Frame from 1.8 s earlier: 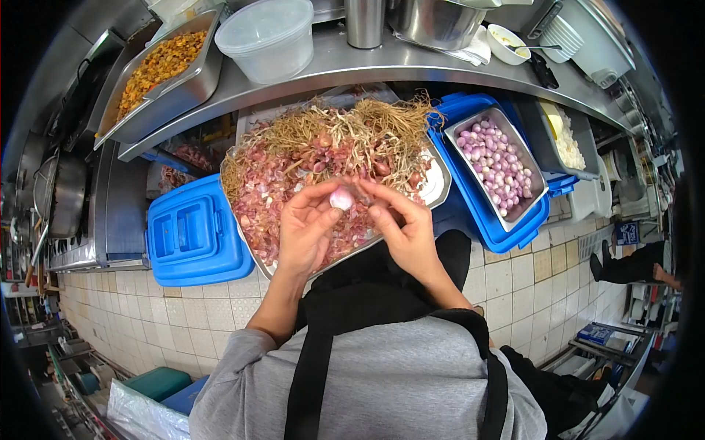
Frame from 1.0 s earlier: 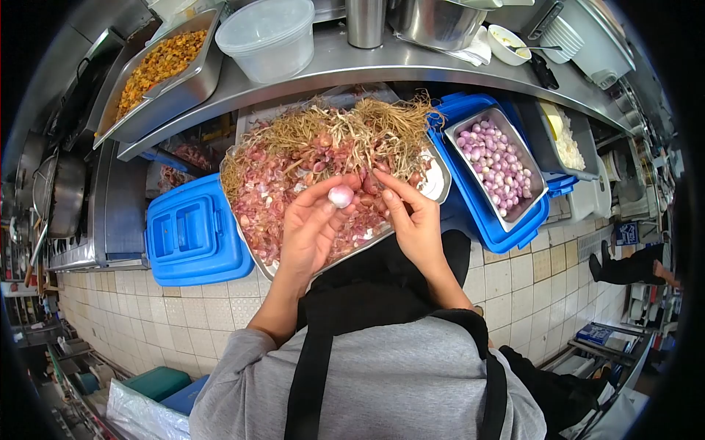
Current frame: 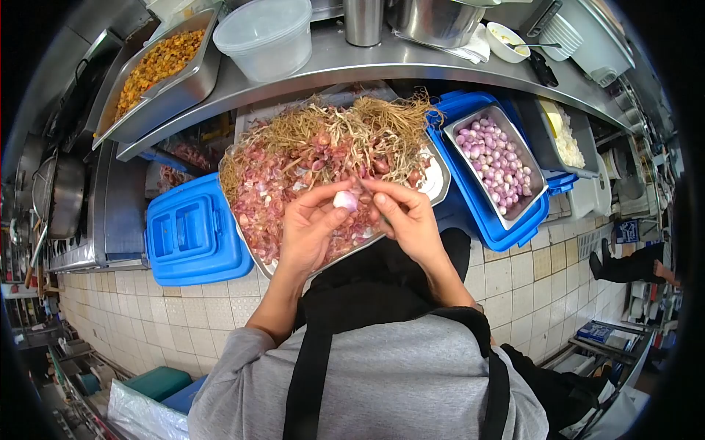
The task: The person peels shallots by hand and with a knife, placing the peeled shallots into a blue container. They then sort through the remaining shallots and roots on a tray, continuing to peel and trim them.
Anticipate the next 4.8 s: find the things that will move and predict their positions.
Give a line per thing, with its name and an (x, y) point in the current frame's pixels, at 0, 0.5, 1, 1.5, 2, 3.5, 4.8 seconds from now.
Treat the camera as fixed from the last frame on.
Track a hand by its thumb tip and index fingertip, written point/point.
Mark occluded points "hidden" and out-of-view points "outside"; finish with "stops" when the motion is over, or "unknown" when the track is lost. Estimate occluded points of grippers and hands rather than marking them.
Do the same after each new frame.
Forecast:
small green-handled paring knife: (372, 203) hidden hidden hidden (352, 185) (356, 184) (371, 178)
round pale purple shallot: (345, 201) (375, 195) hidden hidden hidden hidden hidden
small pinkish shallot: (354, 180) (354, 180) (354, 180) (356, 180) (339, 188) (336, 181) (344, 188)
left hand: (343, 211)/(345, 184) (379, 206)/(381, 177) (494, 202)/(502, 156) (363, 184)/(354, 175) (343, 190)/(338, 182) (339, 185)/(332, 167) (351, 196)/(346, 173)
right hand: (377, 197)/(362, 182) (386, 201)/(381, 188) (387, 205)/(383, 187) (389, 193)/(386, 188) (358, 189)/(354, 180) (360, 194)/(354, 178) (370, 176)/(365, 174)

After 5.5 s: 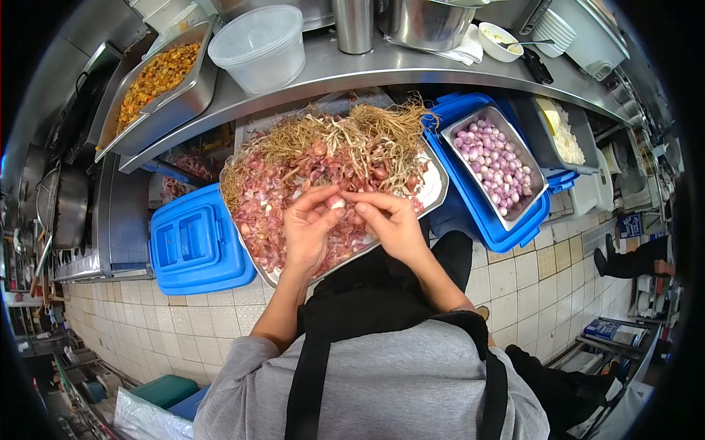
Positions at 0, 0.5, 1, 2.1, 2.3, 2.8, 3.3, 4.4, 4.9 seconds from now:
small green-handled paring knife: (352, 200) (351, 208) (354, 202) (365, 192) (357, 199) (343, 207) (365, 189) (367, 195) (345, 204)
left hand: (342, 213)/(333, 185) (336, 208)/(329, 185) (339, 210)/(333, 187) (338, 210)/(334, 185) (332, 209)/(327, 183) (339, 212)/(334, 189) (337, 210)/(334, 183) (328, 211)/(328, 187) (327, 215)/(327, 190)
right hand: (360, 209)/(349, 196) (357, 213)/(353, 188) (361, 206)/(348, 192) (369, 194)/(358, 182) (361, 206)/(355, 187) (353, 217)/(348, 198) (371, 192)/(361, 181) (371, 193)/(359, 184) (355, 213)/(345, 192)

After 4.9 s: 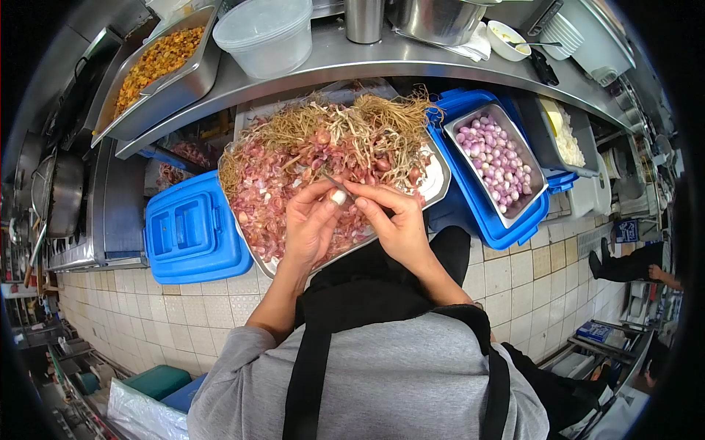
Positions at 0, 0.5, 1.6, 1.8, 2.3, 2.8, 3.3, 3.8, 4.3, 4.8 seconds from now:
small green-handled paring knife: (350, 194) (351, 195) (365, 204) (363, 203) (366, 200) (368, 194) (362, 187) (349, 199) (371, 183) (352, 203)
small pinkish shallot: (337, 197) (333, 186) (340, 195) (338, 192) (346, 190) (348, 187) (336, 189) (337, 197) (345, 195) (339, 200)
left hand: (331, 204)/(331, 179) (332, 196)/(332, 172) (341, 202)/(339, 173) (339, 201)/(333, 174) (346, 200)/(343, 168) (349, 199)/(345, 172) (345, 202)/(334, 173) (346, 207)/(334, 182) (350, 211)/(341, 182) (342, 208)/(335, 183)
right hand: (360, 203)/(351, 181) (361, 203)/(352, 184) (372, 201)/(357, 192) (368, 205)/(353, 189) (375, 198)/(359, 190) (373, 193)/(360, 180) (370, 193)/(364, 177) (360, 209)/(350, 186) (377, 188)/(367, 171) (360, 214)/(352, 190)

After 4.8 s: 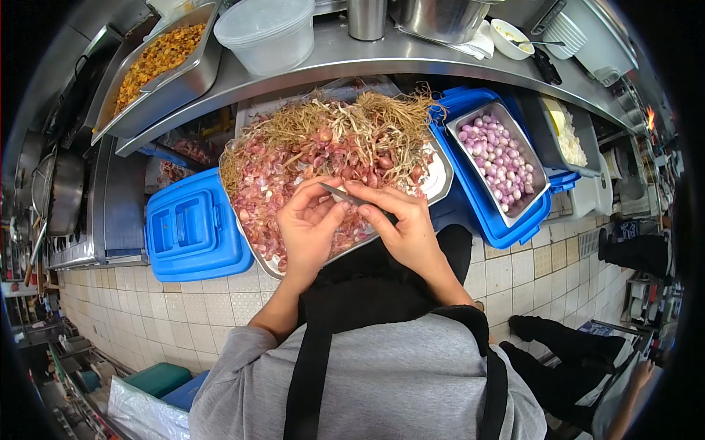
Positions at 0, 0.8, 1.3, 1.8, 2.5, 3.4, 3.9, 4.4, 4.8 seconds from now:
small green-handled paring knife: (355, 201) (373, 182) (373, 183) (354, 196) (383, 176) hidden hidden (379, 170) (377, 173)
small pinkish shallot: (342, 198) (347, 189) (334, 185) (338, 185) (345, 190) hidden hidden hidden hidden
small reddish-purple shallot: (384, 162) (384, 162) (384, 162) (384, 162) hidden hidden (388, 149) (363, 167) (364, 170)
left hand: (344, 206)/(337, 181) (343, 199)/(338, 172) (331, 188)/(331, 171) (339, 196)/(333, 172) (342, 198)/(343, 170) (441, 160)/(447, 151) (387, 164)/(392, 156) (361, 178)/(368, 155) (364, 179)/(369, 155)
right hand: (363, 213)/(355, 188) (380, 187)/(372, 171) (379, 189)/(374, 174) (363, 206)/(355, 181) (388, 182)/(377, 170) (400, 193)/(397, 178) (422, 178)/(418, 164) (385, 184)/(382, 165) (385, 186)/(383, 164)

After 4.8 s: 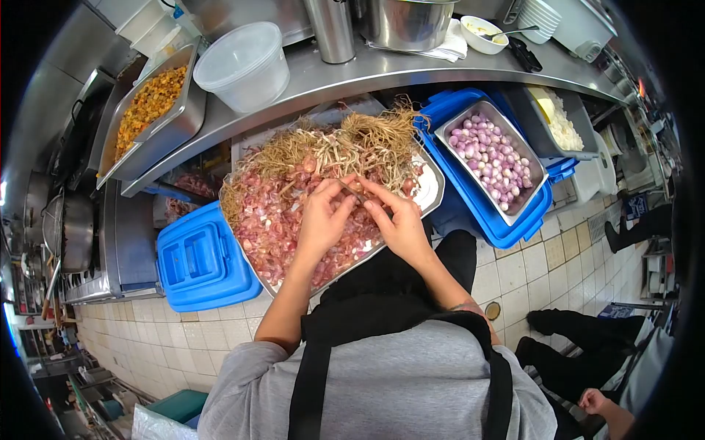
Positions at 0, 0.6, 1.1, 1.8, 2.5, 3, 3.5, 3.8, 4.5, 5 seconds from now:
small green-handled paring knife: (361, 194) (357, 195) (369, 202) (368, 186) (345, 198) (345, 199) (356, 204) (355, 205) (367, 190) (346, 215)
small reddish-purple shallot: (347, 194) (349, 198) (352, 196) (330, 196) (332, 200) (335, 201) (336, 195) (338, 200) (339, 209) (337, 209)
left hand: (351, 201)/(353, 177) (355, 202)/(352, 191) (360, 206)/(357, 184) (330, 199)/(328, 181) (338, 204)/(335, 186) (342, 205)/(337, 189) (338, 205)/(333, 184) (343, 204)/(334, 187) (341, 220)/(333, 194) (339, 215)/(330, 199)
right hand: (370, 206)/(367, 184) (365, 199)/(369, 190) (370, 192)/(366, 198) (369, 185)/(363, 178) (346, 204)/(340, 194) (347, 197)/(343, 197) (356, 193)/(350, 195) (354, 197)/(348, 196) (368, 185)/(364, 183) (353, 221)/(346, 199)

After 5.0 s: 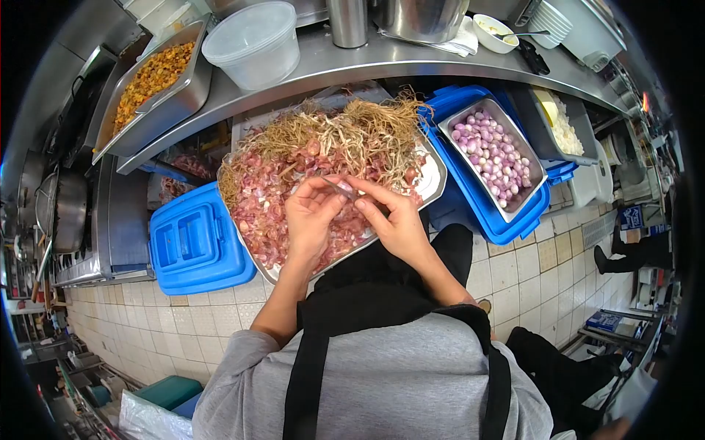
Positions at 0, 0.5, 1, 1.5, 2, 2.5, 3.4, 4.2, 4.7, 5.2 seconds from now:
small green-handled paring knife: (351, 197) (361, 194) (362, 189) (371, 182) (376, 188) (358, 194) (378, 179) (353, 202) (351, 200) (349, 197)
left hand: (343, 197)/(335, 180) (341, 196)/(334, 176) (345, 192)/(342, 174) (344, 193)/(338, 171) (343, 195)/(341, 174) (340, 193)/(335, 174) (346, 196)/(346, 177) (330, 193)/(327, 173) (333, 196)/(327, 176) (336, 203)/(331, 181)
right hand: (359, 204)/(353, 181) (364, 197)/(353, 185) (364, 193)/(357, 182) (374, 190)/(370, 172) (379, 184)/(368, 172) (366, 201)/(362, 176) (383, 181)/(376, 167) (361, 211)/(355, 186) (360, 210)/(354, 187) (357, 206)/(353, 188)

